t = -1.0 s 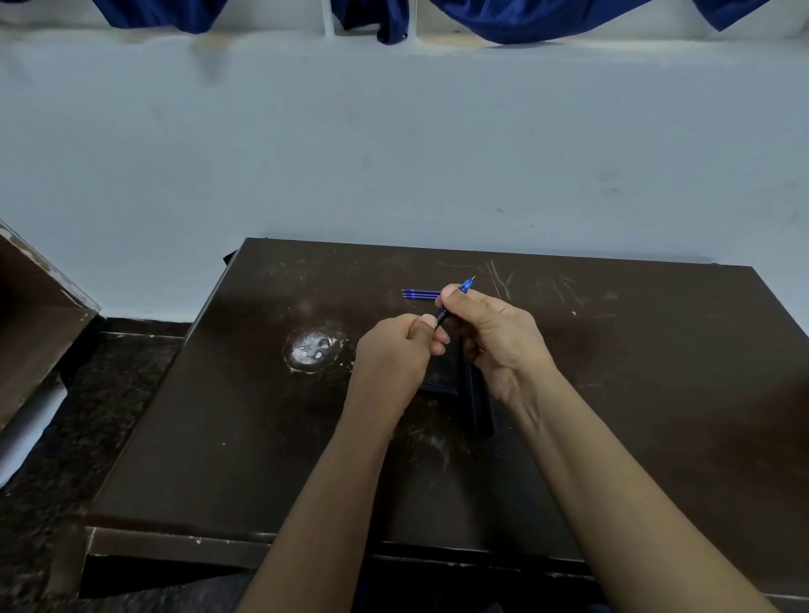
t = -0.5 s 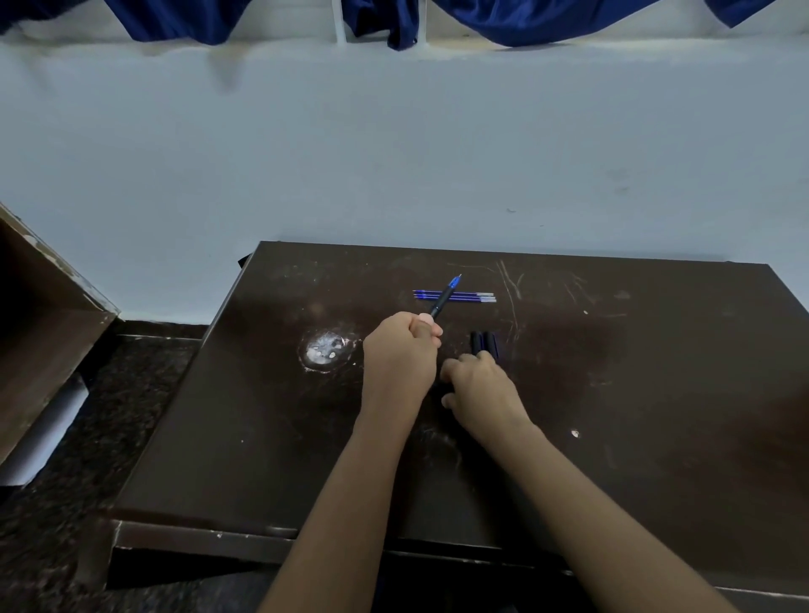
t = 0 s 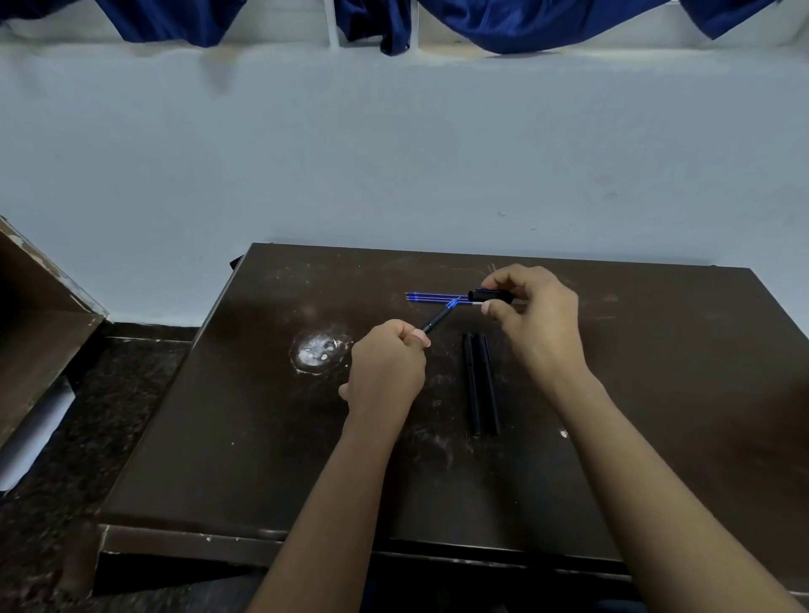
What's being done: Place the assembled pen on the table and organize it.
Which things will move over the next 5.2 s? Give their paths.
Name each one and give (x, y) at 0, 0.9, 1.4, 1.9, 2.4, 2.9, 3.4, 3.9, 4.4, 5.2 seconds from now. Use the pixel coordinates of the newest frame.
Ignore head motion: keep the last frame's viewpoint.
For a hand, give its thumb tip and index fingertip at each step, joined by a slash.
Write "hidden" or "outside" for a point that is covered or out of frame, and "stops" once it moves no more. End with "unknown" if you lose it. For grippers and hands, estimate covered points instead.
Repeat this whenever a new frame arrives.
black pen with blue tip: (427, 329) (446, 342) (448, 339) (459, 355) (455, 353) (430, 352) (430, 352) (433, 384) (434, 389) (429, 381)
black pen cap: (490, 296) (473, 330) hidden hidden hidden hidden hidden hidden hidden hidden
black capped pen: (471, 384) (471, 384) (471, 384) (471, 384) (470, 368) (442, 362) (441, 365) (445, 384) stops
black capped pen: (489, 383) (489, 383) (489, 383) (487, 365) (481, 361) (454, 359) (453, 359) (456, 382) stops
bunch of blue pen refills: (445, 298) (445, 298) (445, 298) (445, 298) (445, 298) (445, 298) (445, 298) (448, 300) (437, 302) (539, 387)
left hand: (409, 335)/(430, 345) (441, 339)/(449, 347) (446, 351)/(444, 360) (460, 365)/(447, 361) (464, 367)/(446, 355) (433, 364)/(418, 354) (432, 362)/(416, 354) (435, 337)/(419, 335) (437, 329)/(422, 326) (543, 432)/(519, 383)
right hand: (489, 303)/(482, 287) (469, 328)/(455, 328) (495, 358)/(500, 338) (486, 381)/(488, 351) (471, 384)/(480, 353) (444, 380)/(455, 352) (445, 379)/(456, 351) (476, 307)/(470, 296) (461, 298)/(448, 291) (530, 378)/(541, 375)

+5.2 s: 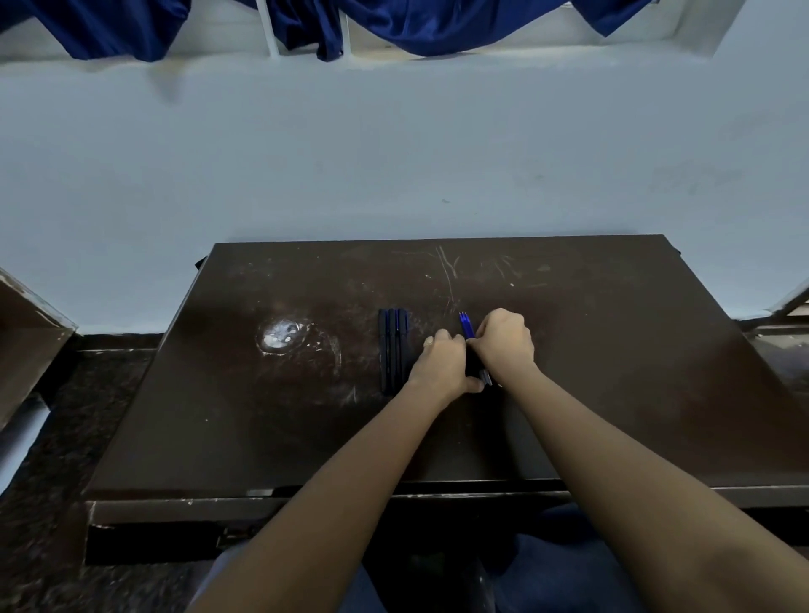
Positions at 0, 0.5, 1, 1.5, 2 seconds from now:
left hand: (481, 383)/(461, 345) (486, 380)/(467, 331) (485, 372)/(466, 325) (485, 371)/(466, 328) (484, 369)/(459, 324)
right hand: (470, 340)/(481, 337) (474, 336)/(483, 336) (479, 329)/(480, 330) (479, 326)/(480, 327) (481, 323)/(485, 324)

